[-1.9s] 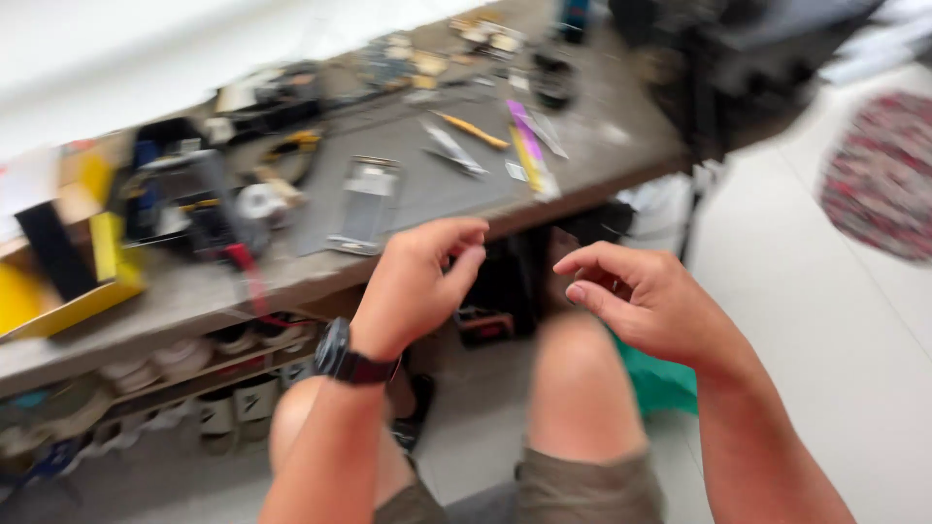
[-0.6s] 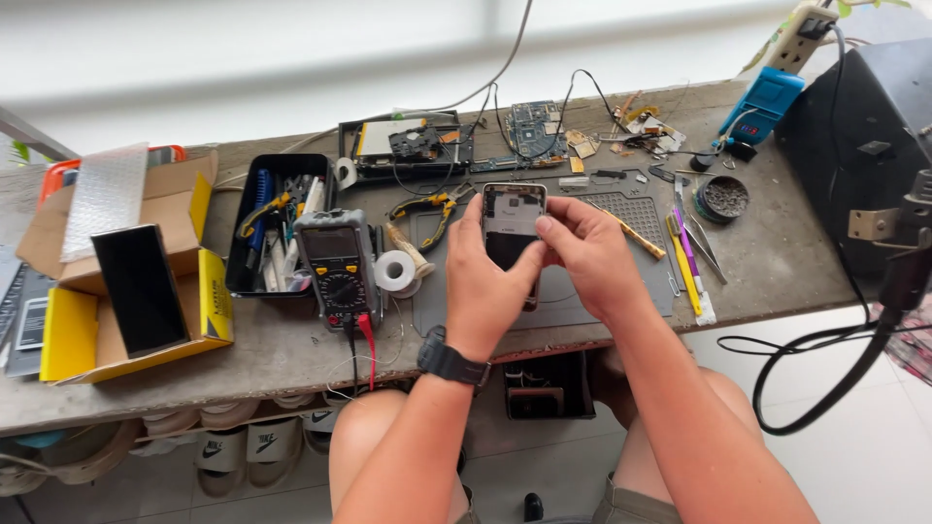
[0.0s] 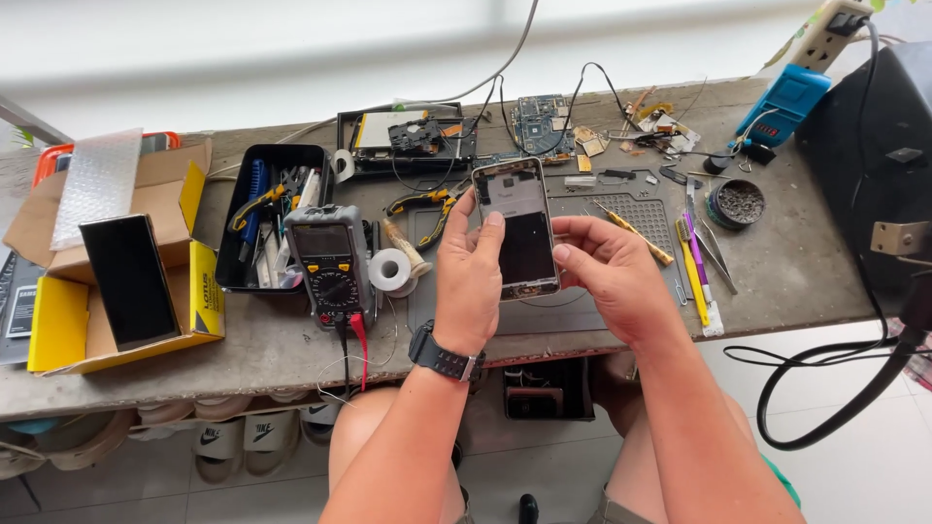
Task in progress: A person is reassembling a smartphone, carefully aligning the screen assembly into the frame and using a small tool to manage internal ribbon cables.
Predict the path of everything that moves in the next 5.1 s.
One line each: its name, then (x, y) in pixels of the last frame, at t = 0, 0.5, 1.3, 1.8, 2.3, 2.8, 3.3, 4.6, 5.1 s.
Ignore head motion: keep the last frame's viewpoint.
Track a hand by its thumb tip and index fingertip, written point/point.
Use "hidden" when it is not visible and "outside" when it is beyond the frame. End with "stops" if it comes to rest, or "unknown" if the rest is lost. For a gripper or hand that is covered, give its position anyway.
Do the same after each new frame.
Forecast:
opened smartphone frame: (515, 229) (516, 239) (548, 251) (564, 246) (554, 251) (543, 222) (540, 256) (558, 232) (523, 229)
left hand: (495, 220)/(479, 190) (479, 219)/(491, 210) (509, 219)/(515, 245) (534, 224)/(523, 241) (525, 218)/(514, 238) (485, 197)/(482, 195) (546, 209)/(518, 191) (542, 202)/(537, 193) (478, 208)/(486, 195)
right hand: (557, 248)/(551, 226) (547, 255)/(537, 234) (583, 234)/(577, 214) (586, 242)/(578, 197) (578, 252)/(573, 202) (589, 224)/(595, 203) (560, 232)/(562, 223) (576, 208)/(558, 206) (565, 219)/(546, 226)

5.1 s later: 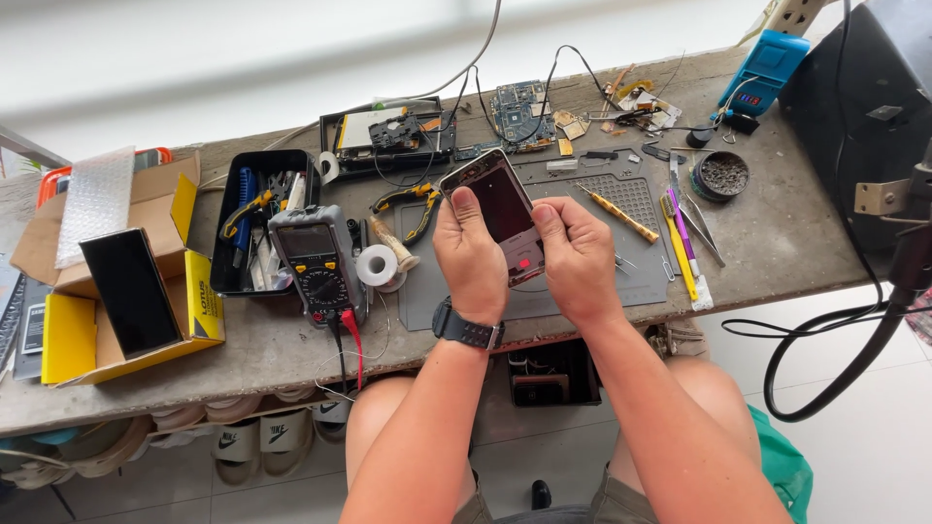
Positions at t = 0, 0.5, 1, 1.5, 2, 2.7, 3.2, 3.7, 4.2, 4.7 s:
opened smartphone frame: (497, 217) (481, 204) (470, 210) (465, 192) (458, 197) (470, 193) (468, 198) (483, 194) (473, 211) (475, 212)
left hand: (462, 201)/(470, 187) (441, 185)/(456, 172) (421, 192)/(432, 179) (448, 175)/(472, 169) (422, 193)/(459, 196) (434, 192)/(454, 178) (439, 191)/(450, 179) (449, 187)/(452, 173) (439, 189)/(448, 179) (439, 189)/(444, 180)
right hand: (546, 205)/(529, 213) (529, 220)/(514, 221) (528, 218)/(509, 226) (528, 217)/(520, 212) (516, 223)/(506, 220) (526, 225)/(520, 221) (520, 227)/(510, 219) (539, 218)/(532, 211) (527, 226)/(519, 221) (531, 228)/(523, 222)

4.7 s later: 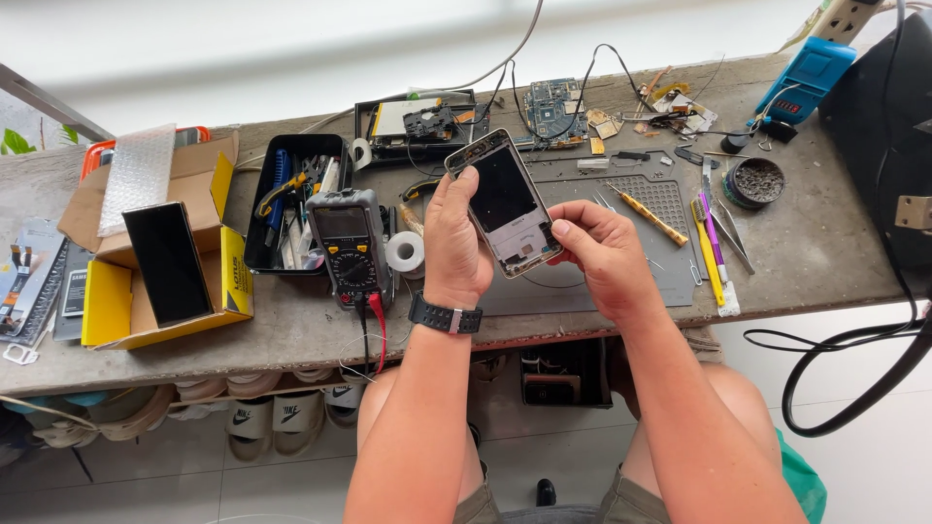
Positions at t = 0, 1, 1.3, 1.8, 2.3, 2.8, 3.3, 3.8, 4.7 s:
opened smartphone frame: (504, 204) (502, 205) (500, 205) (479, 195) (437, 228) (438, 225) (442, 225) (458, 231) (448, 238)
left hand: (470, 179)/(476, 170) (476, 172)/(476, 173) (474, 169)/(472, 174) (437, 170)/(451, 166) (432, 173)/(474, 152) (430, 171)/(466, 154) (427, 173)/(471, 154) (451, 179)/(498, 164) (432, 187)/(471, 167)
right hand: (560, 223)/(551, 216) (558, 225)/(551, 218) (562, 218)/(550, 220) (563, 222)/(546, 222) (525, 283)/(503, 283) (516, 288)/(494, 287) (499, 306)/(467, 306) (500, 305)/(459, 296) (519, 277)/(505, 275)

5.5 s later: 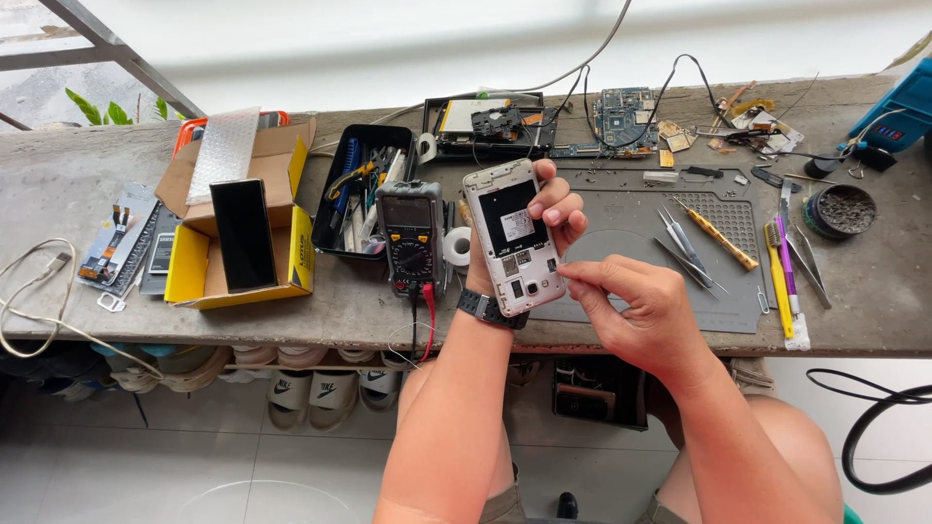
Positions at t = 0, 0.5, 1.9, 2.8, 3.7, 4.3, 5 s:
opened smartphone frame: (514, 237) (577, 235) (641, 253) (553, 216) (611, 247) stops
left hand: (505, 185)/(548, 169) (543, 172)/(565, 180) (610, 211)/(616, 191) (530, 168)/(537, 174) (624, 213)/(623, 204) (634, 214)/(632, 205) (619, 206)/(620, 210)
right hand: (571, 276)/(559, 277) (592, 264)/(591, 228) (669, 209)/(684, 175) (567, 253)/(579, 231) (651, 206)/(644, 202) (653, 210)/(643, 208) (654, 212)/(634, 218)

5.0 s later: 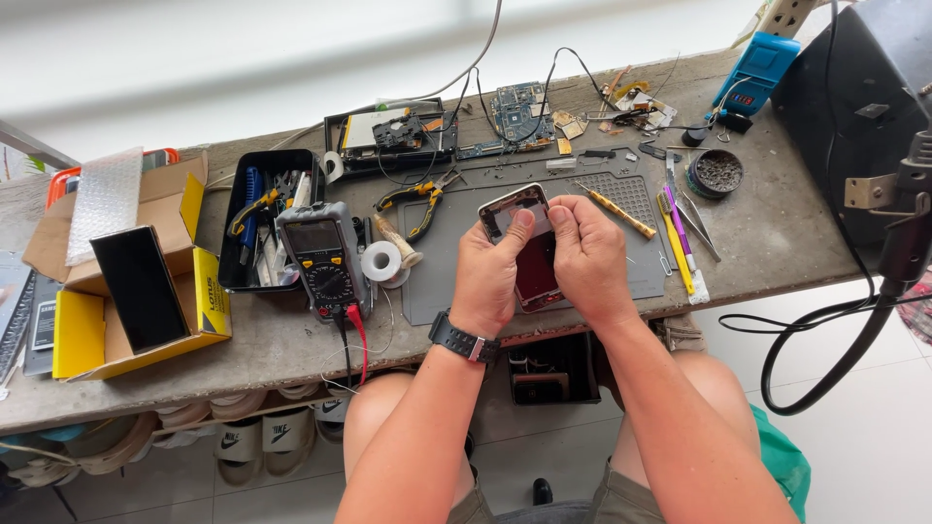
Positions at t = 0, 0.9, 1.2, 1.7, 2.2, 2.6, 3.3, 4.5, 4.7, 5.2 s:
opened smartphone frame: (526, 247) (527, 250) (521, 255) (524, 257) (523, 266) (523, 261) (517, 261) (522, 234) (523, 234) (541, 227)
left hand: (529, 204)/(531, 207) (523, 204)/(532, 210) (511, 208)/(524, 213) (516, 204)/(526, 213) (518, 205)/(523, 216) (511, 200)/(521, 215) (489, 205)/(512, 197) (513, 241)/(504, 182) (508, 240)/(503, 179) (514, 234)/(516, 198)
right hand: (562, 205)/(546, 213) (555, 207)/(539, 224) (549, 210)/(525, 229) (558, 207)/(543, 224) (564, 210)/(544, 233) (556, 201)/(536, 236) (548, 215)/(533, 223) (562, 205)/(552, 209) (564, 205)/(555, 209) (584, 194)/(572, 196)

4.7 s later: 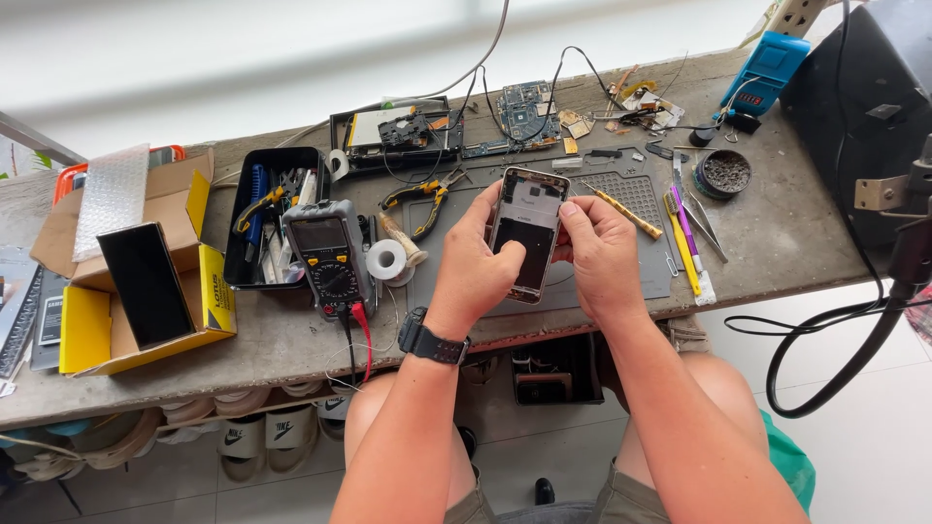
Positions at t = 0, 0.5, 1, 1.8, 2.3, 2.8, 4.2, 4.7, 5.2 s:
opened smartphone frame: (527, 234) (544, 227) (472, 185) (499, 193) (501, 192) (534, 209) (489, 205) (490, 208) (514, 211)
thin metal pry tool with black grip: (679, 182) (679, 182) (679, 182) (679, 182) (683, 188) hidden hidden hidden (612, 207)
purple pen-shaped tool: (686, 229) (686, 229) (686, 229) (686, 229) (699, 204) hidden (715, 232) stops
left hand: (512, 241)/(507, 179) (518, 234)/(520, 198) (453, 200)/(451, 189) (479, 204)/(479, 194) (480, 206)/(476, 195) (514, 220)/(513, 208) (468, 217)/(461, 205) (527, 201)/(488, 193) (532, 214)/(507, 208)
right hand: (568, 205)/(559, 209) (588, 195)/(576, 197) (590, 193)/(584, 190) (704, 231)/(709, 223) (706, 231)/(709, 224) (686, 169)/(689, 174) (637, 144)/(643, 154) (591, 200)/(580, 189) (572, 203)/(581, 200)

